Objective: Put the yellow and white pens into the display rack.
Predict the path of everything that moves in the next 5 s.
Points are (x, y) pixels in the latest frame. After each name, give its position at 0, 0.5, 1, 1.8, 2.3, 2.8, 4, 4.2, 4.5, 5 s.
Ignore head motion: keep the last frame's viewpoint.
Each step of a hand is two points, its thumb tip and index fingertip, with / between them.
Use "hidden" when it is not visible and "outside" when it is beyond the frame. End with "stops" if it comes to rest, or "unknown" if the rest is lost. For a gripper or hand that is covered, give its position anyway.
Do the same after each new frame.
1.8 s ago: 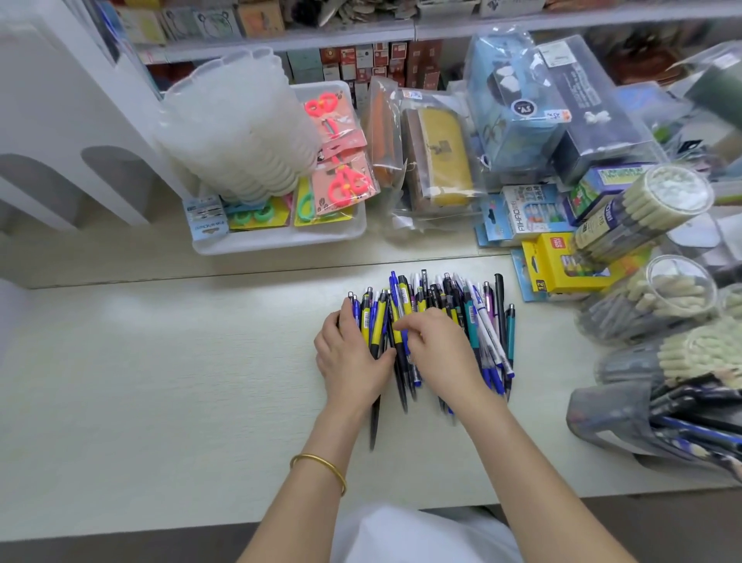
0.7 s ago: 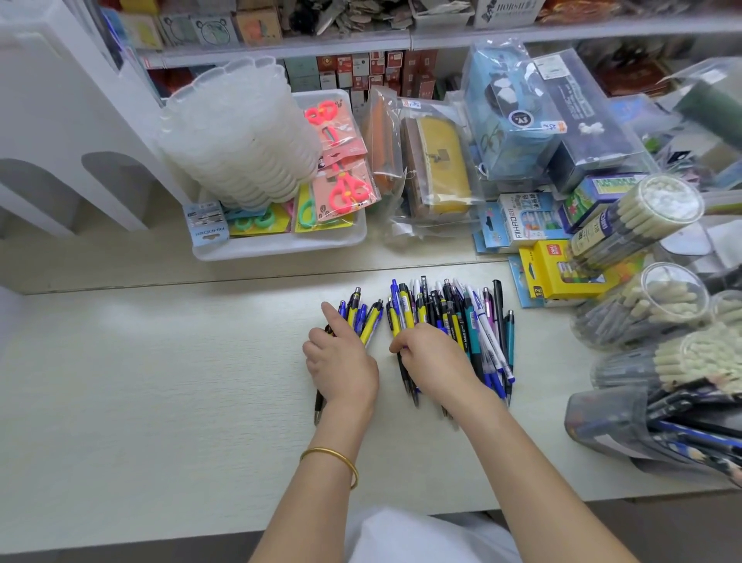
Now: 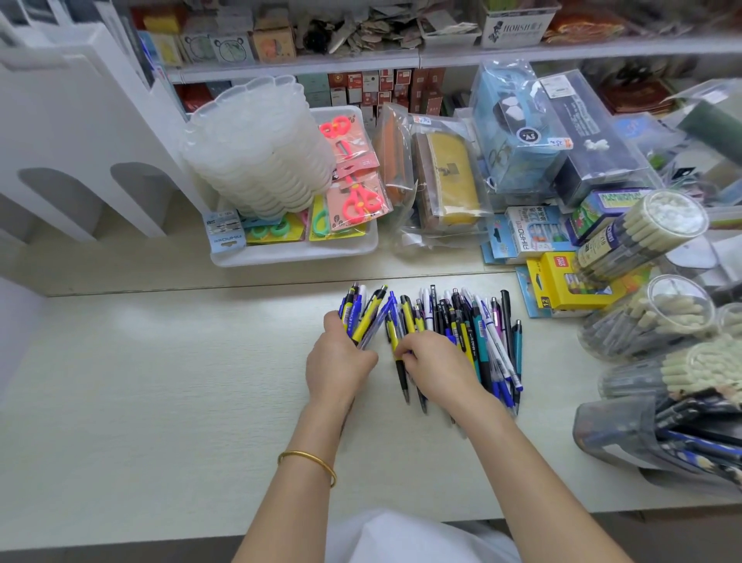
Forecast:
bunch of assorted colored pens: (359, 325) (335, 262) (375, 266) (378, 266) (344, 326) outside outside outside outside outside
left hand: (360, 354)/(344, 329) (370, 271)/(337, 244) (411, 285)/(370, 237) (425, 296)/(399, 251) (381, 342)/(367, 310) outside/(28, 429) outside outside outside outside
right hand: (413, 345)/(395, 345) (407, 316)/(383, 330) (396, 282)/(369, 271) (403, 272)/(388, 259) (350, 325)/(327, 318) (59, 411)/(24, 437) outside outside outside outside

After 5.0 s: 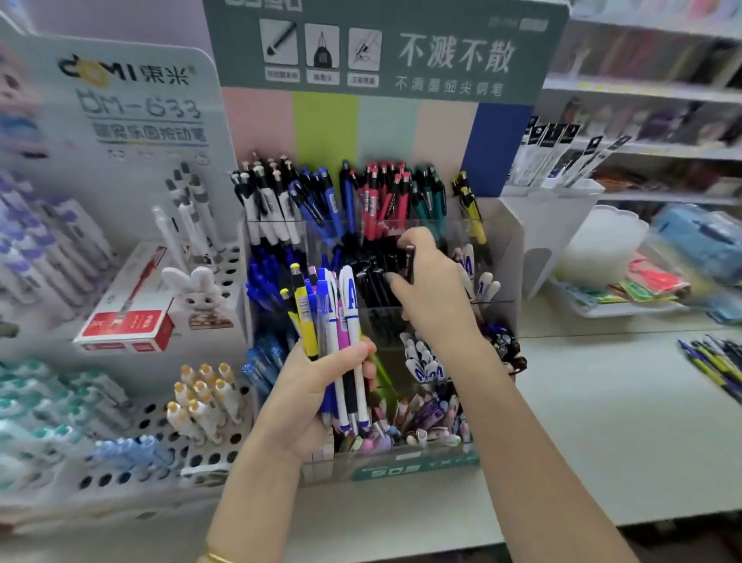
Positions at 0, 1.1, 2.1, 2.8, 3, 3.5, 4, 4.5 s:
bunch of assorted colored pens: (333, 337) (399, 352) (426, 313) (445, 303) (446, 306) (421, 315) (413, 305) (416, 309)
white pens with blue clips: (351, 339) (490, 379) (563, 256) (518, 256) (513, 258) (537, 266) stops
yellow and black pens: hidden hidden hidden hidden hidden (455, 325) (453, 271) (459, 270)
left hand: (372, 350)/(369, 341) (439, 365)/(440, 352) (460, 320)/(446, 317) (482, 316)/(489, 321) (484, 318)/(492, 320) (455, 319)/(462, 312) (430, 341)/(424, 326) (434, 344)/(425, 327)
right hand: (389, 269)/(399, 240) (405, 322)/(401, 298) (522, 218)/(548, 199) (482, 246)/(488, 236) (483, 250)/(480, 245) (450, 286)/(448, 305) (401, 272)/(438, 276) (427, 252)/(430, 262)

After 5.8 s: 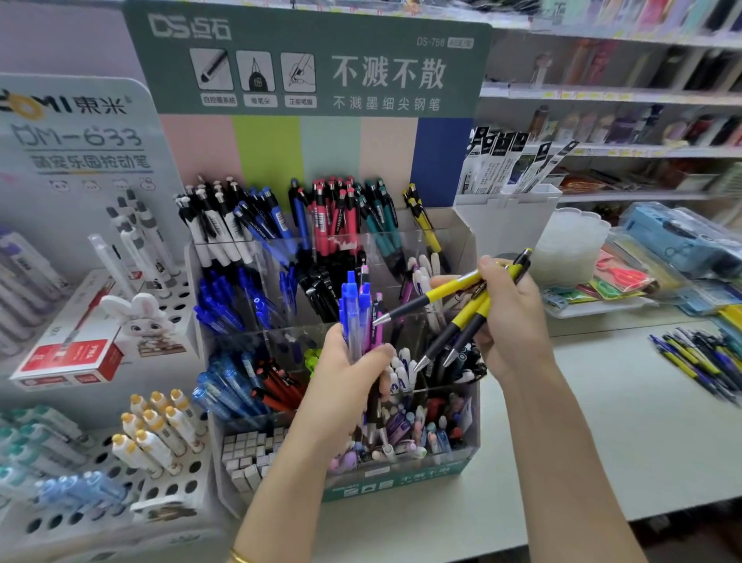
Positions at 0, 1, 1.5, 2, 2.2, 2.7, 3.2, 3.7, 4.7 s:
bunch of assorted colored pens: (359, 325) (350, 329) (352, 323) (351, 322) (362, 319) (363, 307) (374, 275) (383, 242) (370, 241)
yellow and black pens: (464, 308) (417, 335) (418, 324) (447, 312) (454, 303) (453, 295) (463, 256) (439, 179) (436, 200)
left hand: (388, 341)/(381, 332) (388, 355)/(384, 348) (379, 338)/(380, 315) (376, 340)/(367, 319) (387, 342)/(379, 319) (392, 330)/(384, 313) (404, 296)/(395, 281) (418, 261)/(405, 244) (409, 264)/(400, 255)
right hand: (482, 255)/(481, 266) (372, 307)/(373, 319) (405, 291)/(386, 306) (447, 266)/(430, 281) (456, 254)/(447, 272) (438, 259)/(444, 264) (440, 232)/(440, 259) (420, 175)/(435, 189) (435, 192)/(449, 159)

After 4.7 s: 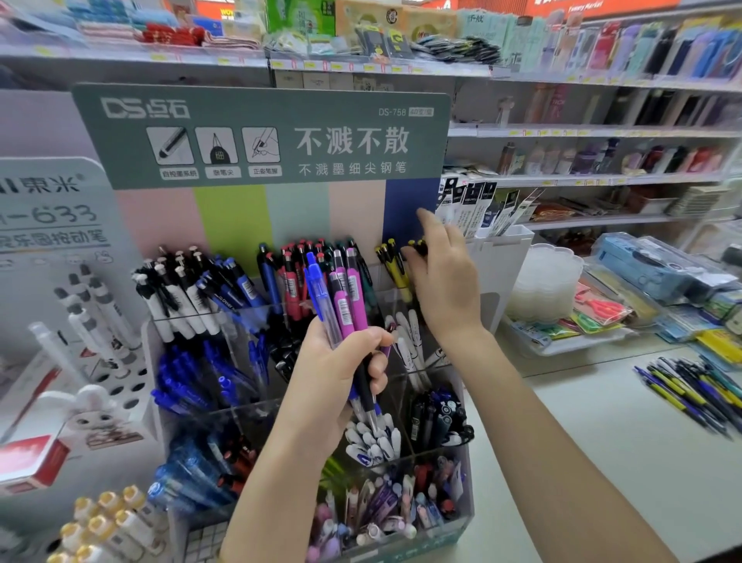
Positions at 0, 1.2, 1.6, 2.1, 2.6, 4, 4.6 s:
bunch of assorted colored pens: (340, 311) (349, 356) (342, 384) (323, 400) (302, 390) (308, 418) (270, 345)
yellow and black pens: (408, 258) (394, 266) stops
purple and black pens: hidden (367, 344) (378, 394) (443, 361) (362, 324) (348, 353) (348, 353)
left hand: (383, 333)/(372, 325) (395, 369)/(392, 355) (384, 388)/(394, 381) (350, 396)/(350, 403) (333, 387)/(335, 396) (336, 418)/(361, 417) (237, 413)/(241, 405)
right hand: (408, 249)/(419, 216) (385, 282)/(368, 296) (370, 334)/(375, 331) (453, 313)/(458, 330) (347, 319)/(360, 309) (312, 367)/(312, 393) (272, 311)/(279, 329)

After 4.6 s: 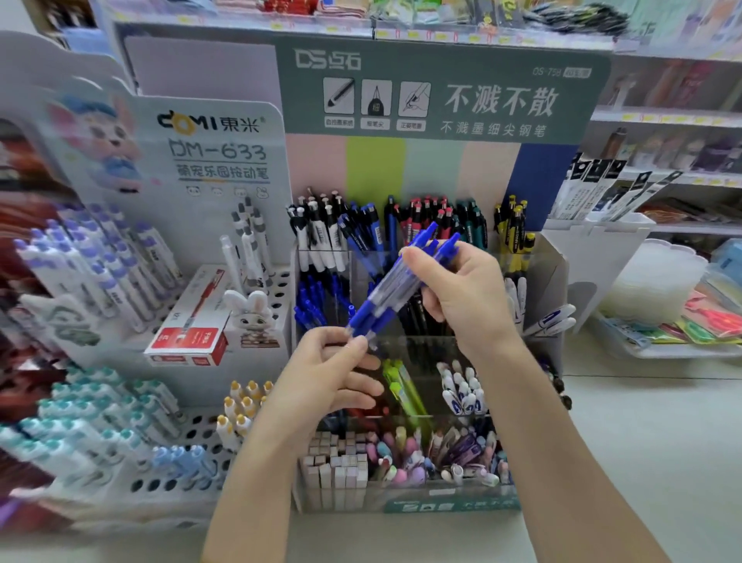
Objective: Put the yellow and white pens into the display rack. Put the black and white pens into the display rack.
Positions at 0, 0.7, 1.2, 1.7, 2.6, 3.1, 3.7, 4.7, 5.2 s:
bunch of assorted colored pens: (400, 282) (365, 283) (361, 305) stops
left hand: (368, 335)/(365, 332) (352, 337)/(348, 326) (345, 346)/(346, 333) (445, 380)/(452, 372) outside outside outside outside outside
right hand: (410, 251)/(413, 268) (345, 273)/(362, 287) (372, 284)/(366, 263) (481, 334)/(473, 329) outside outside outside outside outside

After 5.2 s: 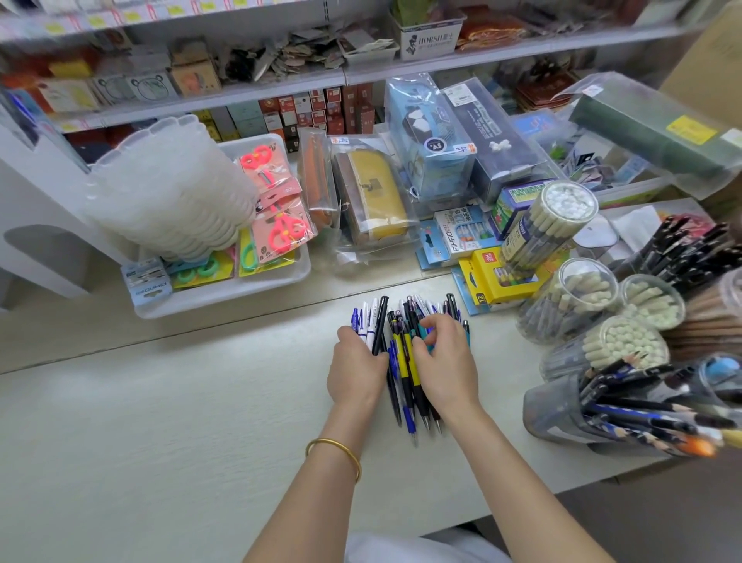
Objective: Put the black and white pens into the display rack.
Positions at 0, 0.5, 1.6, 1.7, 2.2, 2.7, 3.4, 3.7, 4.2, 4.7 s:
bunch of black and white pens: (370, 329) (368, 333) (233, 280) (217, 285) (148, 342) outside outside hidden hidden hidden
left hand: (382, 349)/(357, 342) (367, 356)/(351, 345) (288, 289)/(270, 261) (274, 290)/(252, 260) (230, 364)/(207, 340) outside outside outside outside outside
right hand: (419, 334)/(422, 319) (420, 333)/(423, 318) (282, 286)/(261, 276) (264, 288)/(239, 280) (211, 343)/(176, 329) outside outside unknown

